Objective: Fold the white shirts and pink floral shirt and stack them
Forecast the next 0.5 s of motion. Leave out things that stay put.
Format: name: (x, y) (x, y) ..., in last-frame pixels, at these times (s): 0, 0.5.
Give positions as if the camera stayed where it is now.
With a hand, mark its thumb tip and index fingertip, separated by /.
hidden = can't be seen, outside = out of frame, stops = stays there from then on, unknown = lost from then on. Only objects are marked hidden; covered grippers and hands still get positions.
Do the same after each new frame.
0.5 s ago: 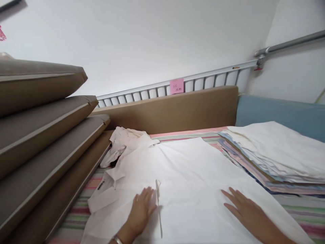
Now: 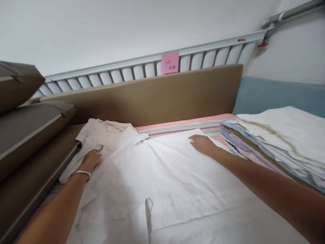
right hand: (192, 142)/(189, 139) (189, 133)/(187, 132)

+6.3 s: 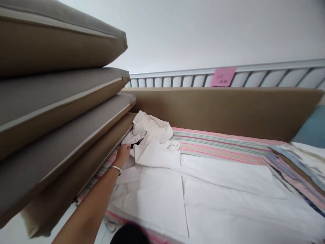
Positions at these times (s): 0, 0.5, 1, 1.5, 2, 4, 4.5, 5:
white collared short-sleeve shirt: (196, 197) (195, 190) (192, 185) (202, 187) (196, 188) (194, 197) (195, 198) (211, 196)
left hand: (130, 150)/(132, 148) (143, 148)/(141, 147) (151, 145)/(149, 145) (135, 180)/(143, 172) (150, 167)/(150, 171) (147, 149)/(144, 149) (149, 146)/(149, 144) (158, 156)/(154, 148)

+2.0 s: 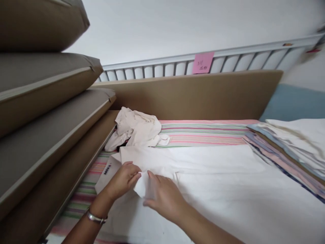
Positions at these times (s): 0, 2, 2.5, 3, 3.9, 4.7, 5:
white collared short-sleeve shirt: (193, 186) (191, 191) (192, 192) (207, 187) (196, 193) (200, 193) (200, 192)
left hand: (140, 173)/(141, 177) (135, 150)/(132, 151) (137, 145)/(137, 143) (148, 156)/(143, 147) (163, 161)/(158, 152) (154, 192)/(153, 184) (156, 192)/(155, 192)
right hand: (147, 200)/(148, 173) (176, 157)/(178, 150) (178, 156)/(180, 149) (182, 187)/(181, 187) (167, 163)/(167, 152) (286, 213)/(269, 203) (286, 205)/(269, 193)

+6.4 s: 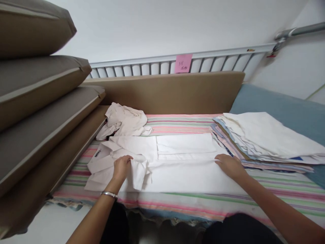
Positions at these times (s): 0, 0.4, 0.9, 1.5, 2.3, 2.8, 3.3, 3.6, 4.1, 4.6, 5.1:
white collared short-sleeve shirt: (165, 164) (164, 169) (169, 161) (171, 162) (173, 161) (173, 163) (171, 161) (172, 163) (170, 166) (168, 168) (166, 165)
left hand: (128, 161)/(132, 159) (131, 156)/(138, 152) (137, 151)/(138, 154) (135, 154)/(137, 152) (135, 154)/(137, 152) (136, 154)/(137, 152) (136, 153)/(137, 152) (137, 154)/(138, 152) (142, 158)/(142, 151) (149, 162)/(149, 157) (150, 170)/(152, 159)
right hand: (218, 160)/(215, 160) (163, 159)/(159, 159) (149, 163)/(151, 164) (150, 165)/(151, 161) (154, 157)/(149, 150) (152, 157)/(152, 158) (150, 161)/(151, 161) (156, 165)/(156, 162) (157, 160)/(158, 163) (158, 160)/(161, 161) (144, 149)/(146, 143)

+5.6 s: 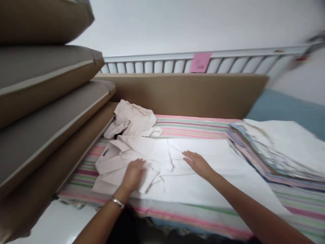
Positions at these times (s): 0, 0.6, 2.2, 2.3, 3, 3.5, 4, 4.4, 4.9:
white collared short-sleeve shirt: (180, 171) (182, 172) (185, 174) (185, 174) (184, 177) (183, 172) (181, 170) (179, 175) (179, 176)
left hand: (146, 168)/(147, 161) (147, 168)/(147, 166) (170, 192)/(170, 175) (155, 187)/(157, 175) (142, 190)/(140, 182) (139, 161)/(141, 161) (142, 154)/(143, 152) (134, 171)/(137, 166) (116, 185)/(121, 179)
right hand: (185, 158)/(182, 153) (197, 174)/(190, 166) unknown

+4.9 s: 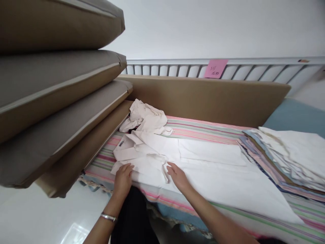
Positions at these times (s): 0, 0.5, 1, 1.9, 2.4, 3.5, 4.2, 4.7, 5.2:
white collared short-sleeve shirt: (189, 168) (189, 167) (189, 168) (192, 166) (187, 161) (187, 161) (160, 146) (154, 147) (165, 152)
left hand: (130, 171)/(134, 167) (123, 169)/(126, 165) (117, 166)/(117, 162) (132, 164)/(133, 159) (159, 175)/(162, 164) (171, 170)/(170, 158) (173, 167)/(175, 158) unknown

